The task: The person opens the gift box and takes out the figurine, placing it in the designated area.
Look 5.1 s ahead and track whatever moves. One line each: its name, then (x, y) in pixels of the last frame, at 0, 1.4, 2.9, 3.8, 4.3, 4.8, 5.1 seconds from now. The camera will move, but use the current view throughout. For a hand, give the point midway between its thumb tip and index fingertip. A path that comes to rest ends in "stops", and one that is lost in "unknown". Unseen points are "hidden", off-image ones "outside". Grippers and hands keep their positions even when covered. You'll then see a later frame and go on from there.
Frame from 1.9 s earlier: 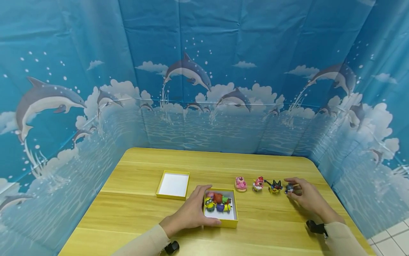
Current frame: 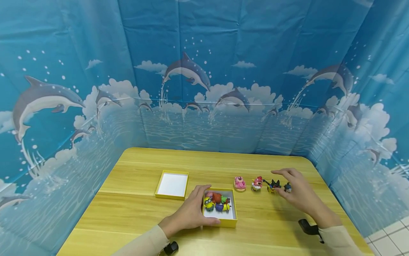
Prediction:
right hand: (279, 181) (236, 192) (215, 204) stops

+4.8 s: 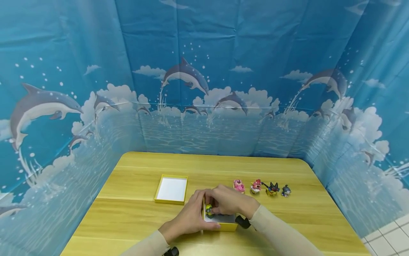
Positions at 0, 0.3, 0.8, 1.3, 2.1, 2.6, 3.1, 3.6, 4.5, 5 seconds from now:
small yellow-green minion figurine: (209, 210) (209, 210) (210, 208) (211, 208) (213, 205) (215, 203) (218, 201) (220, 199) (226, 197) (230, 196)
right hand: (215, 208) (215, 208) (215, 207) (216, 206) (217, 205) (219, 203) (223, 201) (226, 199) (231, 199) (234, 197)

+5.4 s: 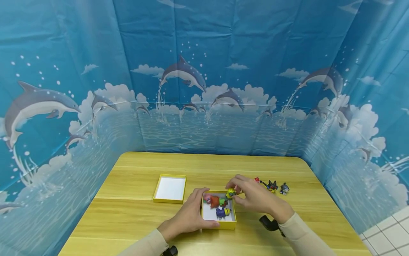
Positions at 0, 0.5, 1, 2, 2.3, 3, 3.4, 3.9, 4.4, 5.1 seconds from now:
small yellow-green minion figurine: (231, 193) (235, 194) (239, 194) (241, 200) (240, 200) (240, 201) (240, 201) (240, 201) (240, 201) hidden
right hand: (236, 194) (240, 194) (244, 194) (246, 200) (245, 201) (245, 201) (245, 202) (244, 198) (238, 197) (226, 210)

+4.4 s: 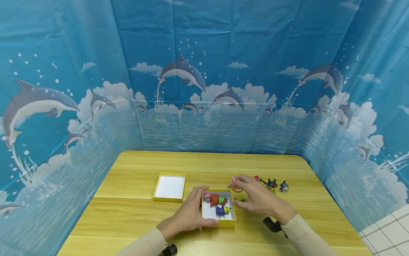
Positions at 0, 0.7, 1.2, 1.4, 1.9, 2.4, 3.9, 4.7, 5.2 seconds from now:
yellow minion figurine in blue overalls: (222, 211) (222, 211) (222, 211) (222, 211) (220, 209) (220, 207) (218, 200) (218, 199) (222, 195)
right hand: (237, 196) (226, 208) (225, 214) (225, 213) (225, 214) (224, 212) (219, 201) (223, 200) (228, 198)

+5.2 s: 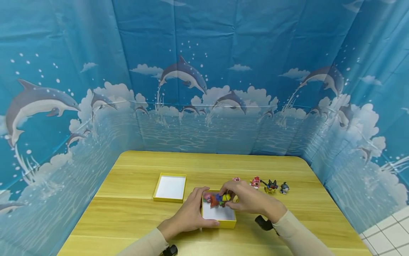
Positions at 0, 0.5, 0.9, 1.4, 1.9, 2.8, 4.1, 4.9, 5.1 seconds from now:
yellow minion figurine in blue overalls: (223, 198) (228, 195) (234, 193) (240, 191) (247, 192) (254, 195) (258, 201) stops
right hand: (229, 200) (235, 196) (239, 195) (246, 193) (252, 194) (259, 197) (261, 203) stops

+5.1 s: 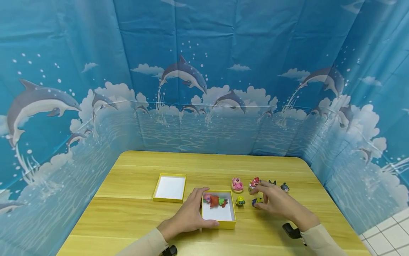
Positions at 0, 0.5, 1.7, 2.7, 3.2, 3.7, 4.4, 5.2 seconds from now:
right hand: (258, 201) (250, 198) (222, 204) (220, 210) (220, 213) (222, 212) (221, 209) (219, 206)

